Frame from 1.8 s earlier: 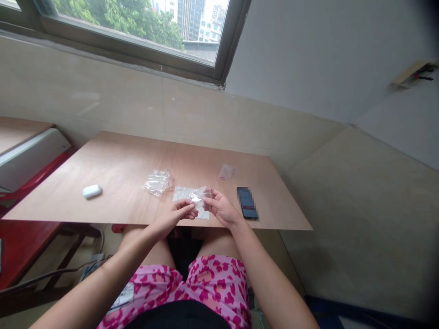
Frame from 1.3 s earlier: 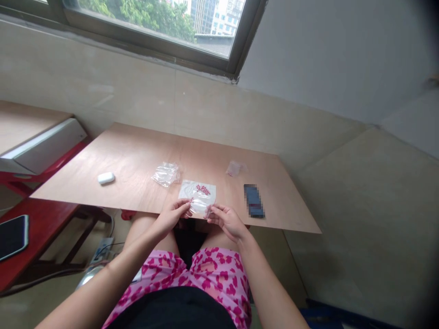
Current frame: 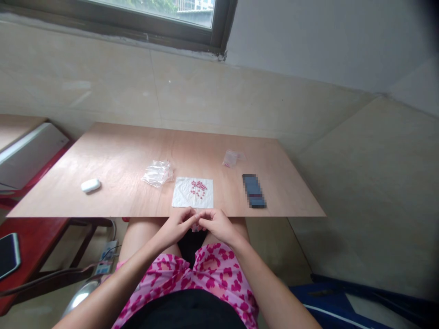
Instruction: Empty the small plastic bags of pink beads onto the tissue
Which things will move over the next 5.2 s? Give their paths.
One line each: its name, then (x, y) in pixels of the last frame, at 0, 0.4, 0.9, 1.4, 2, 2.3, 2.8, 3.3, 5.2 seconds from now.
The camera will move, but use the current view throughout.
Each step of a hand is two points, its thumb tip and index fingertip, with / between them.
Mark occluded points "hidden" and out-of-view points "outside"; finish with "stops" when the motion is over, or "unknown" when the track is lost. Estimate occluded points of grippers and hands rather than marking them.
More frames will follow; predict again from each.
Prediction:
small clear plastic bag: (197, 220) (196, 220) (196, 221) (199, 223) (195, 219) (195, 223) (194, 225) (192, 234) (176, 201)
left hand: (200, 215)/(196, 225) (197, 219)/(195, 227) (192, 221)/(188, 228) (202, 232)/(201, 209) (200, 227)/(202, 209) (197, 230)/(203, 213) (205, 230)/(206, 232) (200, 239)/(198, 242) (183, 204)/(183, 192)
right hand: (194, 221)/(194, 225) (196, 221)/(198, 223) (198, 222)/(199, 221) (199, 217)/(197, 217) (202, 221)/(197, 221) (205, 223)/(198, 226) (198, 231)/(195, 232) (195, 245)/(186, 233) (245, 303)/(244, 277)

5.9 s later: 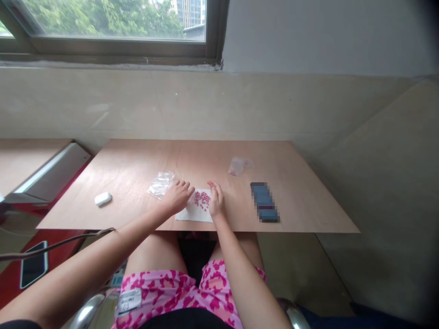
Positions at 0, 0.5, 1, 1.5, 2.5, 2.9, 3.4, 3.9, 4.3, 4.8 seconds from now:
small clear plastic bag: (188, 192) (180, 183) (153, 172) (166, 181) hidden hidden hidden hidden hidden hidden
small clear plastic bag: (237, 166) (237, 166) (237, 166) (237, 163) (218, 196) (202, 215) (202, 213) (198, 231) (198, 230) (200, 234)
left hand: (186, 197)/(192, 195) (183, 179)/(189, 173) (155, 170)/(159, 158) (166, 191)/(167, 176) (188, 211)/(194, 205) (191, 215)/(191, 219) (189, 213)/(187, 215) (202, 236)/(194, 239) (198, 229)/(195, 241) (200, 232)/(196, 245)
right hand: (215, 188)/(210, 182) (214, 188)/(208, 183) (213, 188)/(207, 185) (229, 167)/(227, 165) (215, 188)/(214, 192) (208, 215)/(209, 217) (213, 211)/(214, 216) (196, 231)/(197, 236) stops

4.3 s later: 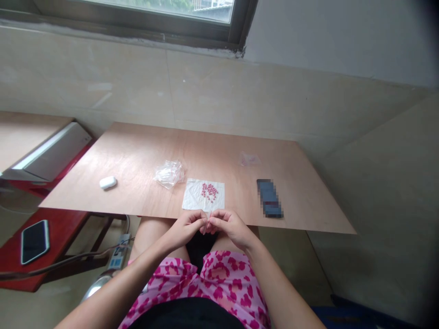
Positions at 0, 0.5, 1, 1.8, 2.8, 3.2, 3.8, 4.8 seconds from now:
small clear plastic bag: (207, 220) (209, 226) (209, 226) (210, 223) (211, 223) (207, 235) (209, 238) (216, 216)
left hand: (211, 220)/(207, 231) (213, 223)/(207, 235) (211, 222)/(208, 235) (209, 226)/(208, 213) (213, 228)/(218, 218) (214, 238)/(215, 238) (207, 254)/(219, 239) (203, 211)/(201, 214)
right hand: (209, 220)/(208, 226) (208, 220)/(211, 226) (206, 223)/(210, 227) (209, 221)/(215, 218) (208, 230)/(204, 233) (206, 245)/(204, 242) (213, 246)/(208, 235) (222, 222)/(218, 212)

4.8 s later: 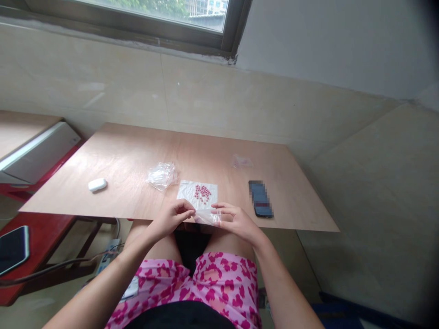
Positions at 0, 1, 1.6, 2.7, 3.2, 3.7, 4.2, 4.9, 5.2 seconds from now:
small clear plastic bag: (207, 218) (194, 220) (188, 188) (193, 190) (190, 190) (188, 182) (166, 161) (158, 157) (156, 163)
left hand: (194, 213)/(193, 216) (197, 227)/(198, 220) (183, 191)/(187, 189) (190, 186)/(190, 189) (187, 189)/(188, 189) (188, 186)/(191, 180) (168, 154)/(169, 161) (160, 148)/(163, 152) (159, 154)/(162, 157)
right hand: (213, 224)/(210, 214) (199, 222)/(196, 220) (216, 182)/(208, 179) (231, 203)/(224, 202) (202, 237)/(202, 226) (192, 234)/(191, 238) (193, 159)/(192, 155) (195, 161)/(192, 161) (197, 160)/(195, 162)

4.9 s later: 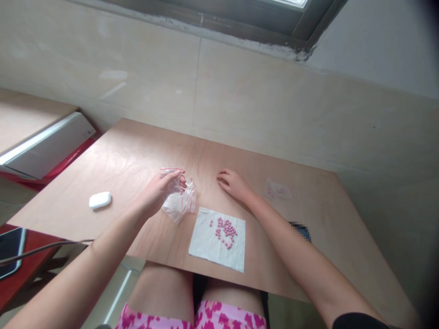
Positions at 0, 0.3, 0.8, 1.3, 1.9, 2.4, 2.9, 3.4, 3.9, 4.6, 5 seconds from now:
small clear plastic bag: (177, 182) (175, 193) (171, 203) (182, 209) (214, 228) (223, 228) (221, 222) (209, 219) (197, 192) hidden hidden
small clear plastic bag: (276, 190) (276, 190) (276, 190) (276, 190) (276, 190) (276, 190) (276, 190) (276, 190) (276, 190) (279, 193) (222, 244)
left hand: (182, 171)/(184, 173) (180, 182)/(183, 183) (170, 184)/(178, 187) (182, 195)/(190, 194) (222, 236)/(221, 218) (222, 242)/(227, 223) (212, 234)/(220, 217) (203, 227)/(209, 220) (196, 199)/(198, 182) (181, 207)/(180, 183) (236, 255)/(236, 237)
right hand: (220, 181)/(216, 180) (222, 179)/(218, 181) (220, 195)/(214, 197) (209, 221)/(202, 220) (229, 229)/(224, 230) (218, 233)/(220, 224) (222, 226)/(218, 222) (232, 231)/(228, 228) (255, 220)/(250, 217) (289, 190)/(287, 188) (227, 258)/(222, 239)

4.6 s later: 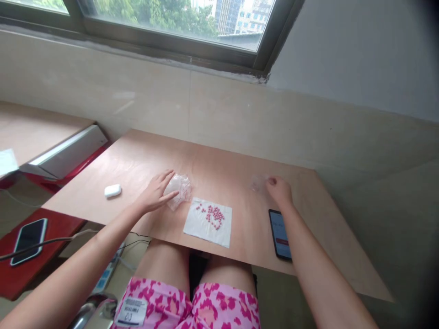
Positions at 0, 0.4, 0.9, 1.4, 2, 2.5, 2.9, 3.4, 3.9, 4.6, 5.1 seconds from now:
small clear plastic bag: (261, 186) (206, 214) (215, 243) (214, 234) (212, 257) (211, 250) (211, 254) (206, 257) (211, 256) (207, 271) (200, 239)
left hand: (177, 192)/(177, 175) (215, 217)/(217, 209) (210, 243)/(207, 232) (204, 234)/(204, 222) (216, 255)/(210, 273) (210, 261)/(201, 267) (207, 253)/(202, 267) (218, 273)/(218, 245) (220, 269)/(221, 272) (215, 292)/(221, 280) (209, 252)/(206, 240)
right hand: (268, 182)/(267, 181) (210, 223)/(206, 209) (229, 242)/(229, 241) (228, 246)/(227, 236) (211, 266)/(211, 266) (210, 263)/(213, 262) (214, 257)/(218, 255) (215, 259)/(210, 261) (211, 267)/(207, 272) (208, 295)/(199, 270) (225, 234)/(220, 230)

